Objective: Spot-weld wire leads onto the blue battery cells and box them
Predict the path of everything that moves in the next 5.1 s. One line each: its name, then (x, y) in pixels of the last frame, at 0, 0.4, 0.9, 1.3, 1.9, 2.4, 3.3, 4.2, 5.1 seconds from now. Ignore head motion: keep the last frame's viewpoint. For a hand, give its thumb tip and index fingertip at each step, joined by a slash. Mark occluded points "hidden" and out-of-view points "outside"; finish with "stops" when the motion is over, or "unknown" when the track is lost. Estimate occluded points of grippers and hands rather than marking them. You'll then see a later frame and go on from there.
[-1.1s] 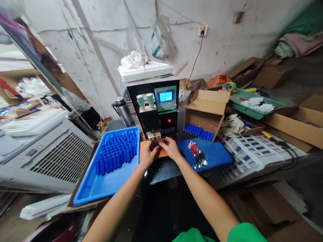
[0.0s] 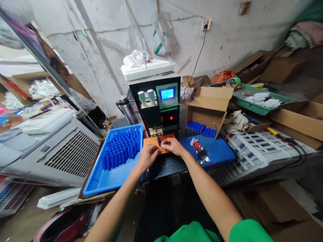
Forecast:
blue battery cell: (159, 141) (159, 141) (159, 145) (157, 140) (157, 140) (156, 140) (157, 141) (203, 125) (204, 126)
red and black wire lead: (161, 147) (161, 145) (166, 141) (165, 138) (161, 136) (160, 137) (161, 138) (207, 123) hidden
left hand: (158, 150)/(160, 151) (159, 150)/(161, 146) (161, 146)/(162, 142) (162, 142)/(161, 143) (161, 142)/(162, 140) (161, 142)/(161, 139) (162, 143)/(162, 141) (166, 144)/(166, 141) (167, 144)/(167, 142)
right hand: (161, 146)/(161, 145) (163, 143)/(164, 145) (166, 138)/(168, 140) (166, 137)/(167, 139) (161, 136)/(162, 139) (159, 137)/(161, 140) (160, 138)/(161, 141) (200, 124)/(201, 120) (202, 130)/(200, 127)

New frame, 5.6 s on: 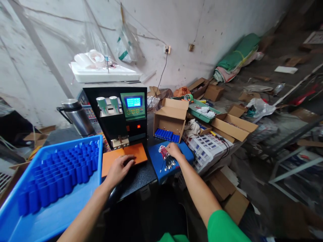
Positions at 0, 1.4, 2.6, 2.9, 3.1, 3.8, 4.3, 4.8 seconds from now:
blue battery cell: hidden hidden hidden hidden hidden (61, 196) (121, 158) (124, 156)
red and black wire lead: hidden (163, 149) (129, 161) (120, 173) (127, 170) (131, 166) (142, 158) (133, 151)
left hand: (134, 160)/(136, 158) (134, 160)/(135, 158) (127, 169)/(128, 171) (117, 179)/(118, 183) (94, 192)/(95, 183) (75, 190)/(71, 186) (127, 159)/(126, 160) (130, 157)/(129, 155)
right hand: (166, 148)/(167, 152) (164, 146)/(162, 147) (130, 157)/(131, 158) (115, 178)/(119, 179) (120, 177)/(122, 179) (130, 168)/(131, 171) (141, 157)/(141, 160) (133, 150)/(132, 153)

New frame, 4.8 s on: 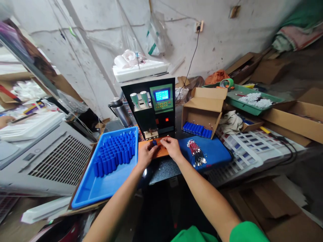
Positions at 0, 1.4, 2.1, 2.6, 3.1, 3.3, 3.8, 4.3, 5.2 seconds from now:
blue battery cell: (154, 143) (153, 143) (153, 143) (155, 144) (155, 144) (155, 143) (158, 151) (154, 144) (153, 144)
red and black wire lead: (161, 140) (158, 139) (159, 140) (160, 145) (157, 150) (157, 149) (164, 142) (163, 141) (157, 140)
left hand: (158, 145)/(158, 143) (157, 146)/(158, 141) (158, 145)/(158, 143) (151, 153)/(152, 151) (155, 152)/(156, 154) (156, 151)/(157, 151) (160, 155)/(161, 145) (159, 145)/(158, 145) (158, 146)/(158, 143)
right hand: (161, 139)/(161, 142) (155, 140)/(154, 141) (158, 143)/(159, 145) (159, 142)/(162, 147) (157, 149)/(158, 149) (158, 147)/(159, 148) (165, 140)/(166, 143) (163, 139)/(164, 143) (156, 139)/(156, 142)

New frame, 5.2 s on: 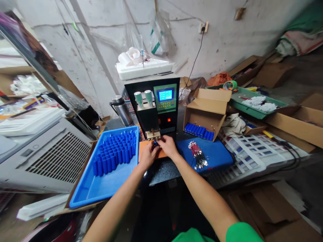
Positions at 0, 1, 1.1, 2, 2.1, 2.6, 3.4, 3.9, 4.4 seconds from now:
blue battery cell: (155, 144) (155, 144) (155, 144) (163, 144) (168, 140) (205, 133) (209, 130) (210, 130) hidden
red and black wire lead: (159, 140) (159, 140) (159, 141) (167, 143) (174, 142) (208, 133) (212, 125) hidden hidden
left hand: (159, 146)/(159, 143) (159, 146)/(160, 144) (159, 146)/(160, 144) (162, 147)/(163, 142) (164, 147)/(165, 141) (166, 149)/(165, 146) unknown
right hand: (157, 139)/(157, 142) (157, 139)/(158, 142) (157, 139)/(158, 142) (164, 141)/(163, 146) (171, 139)/(170, 141) (208, 129)/(205, 132) (205, 128)/(205, 131) (203, 131)/(201, 129) (191, 136)/(191, 138)

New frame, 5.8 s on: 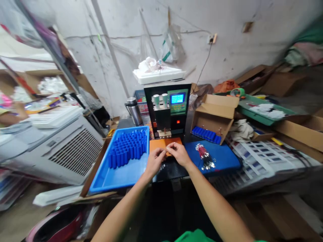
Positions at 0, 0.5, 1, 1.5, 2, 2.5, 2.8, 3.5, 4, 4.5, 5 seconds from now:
blue battery cell: hidden (132, 154) (133, 157) (160, 141) (164, 141) (162, 141) (162, 141) (162, 142) (163, 142) stops
red and black wire lead: (166, 149) (169, 148) (170, 146) (172, 143) (171, 141) (167, 138) (167, 138) (167, 138) (168, 141) (169, 144) (166, 148)
left hand: (165, 150)/(164, 154) (135, 160)/(137, 149) (137, 157)/(135, 156) (165, 144)/(163, 142) (168, 144)/(167, 142) (166, 144)/(166, 140) (166, 144)/(166, 140) (166, 144)/(166, 140) (167, 144)/(166, 142) (162, 152)/(161, 153) (167, 148)/(167, 151)
right hand: (164, 147)/(165, 148) (168, 146)/(169, 149) (169, 144)/(171, 147) (171, 141)/(172, 144) (171, 139)/(171, 142) (166, 138)/(166, 140) (165, 138)/(165, 140) (165, 138)/(165, 140) (167, 141)/(169, 146) (169, 141)/(170, 146) (167, 146)/(167, 147)

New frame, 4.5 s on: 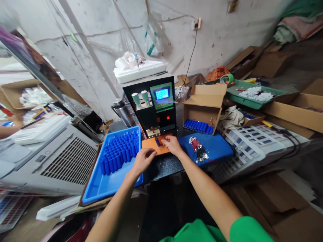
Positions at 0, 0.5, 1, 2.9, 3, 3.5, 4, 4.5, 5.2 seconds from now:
blue battery cell: (157, 142) (158, 141) (157, 140) (156, 141) (156, 141) (156, 142) (156, 141) (156, 141) (172, 136)
red and black wire lead: (162, 143) (160, 146) (164, 142) hidden (159, 137) (159, 138) (159, 138) (161, 138) (175, 144)
left hand: (155, 151)/(156, 152) (160, 147)/(161, 150) (161, 150)/(164, 142) (159, 143)/(160, 142) (159, 143)/(160, 142) (159, 143)/(160, 142) (159, 143)/(160, 141) (159, 143)/(160, 142) (165, 145)/(169, 139)

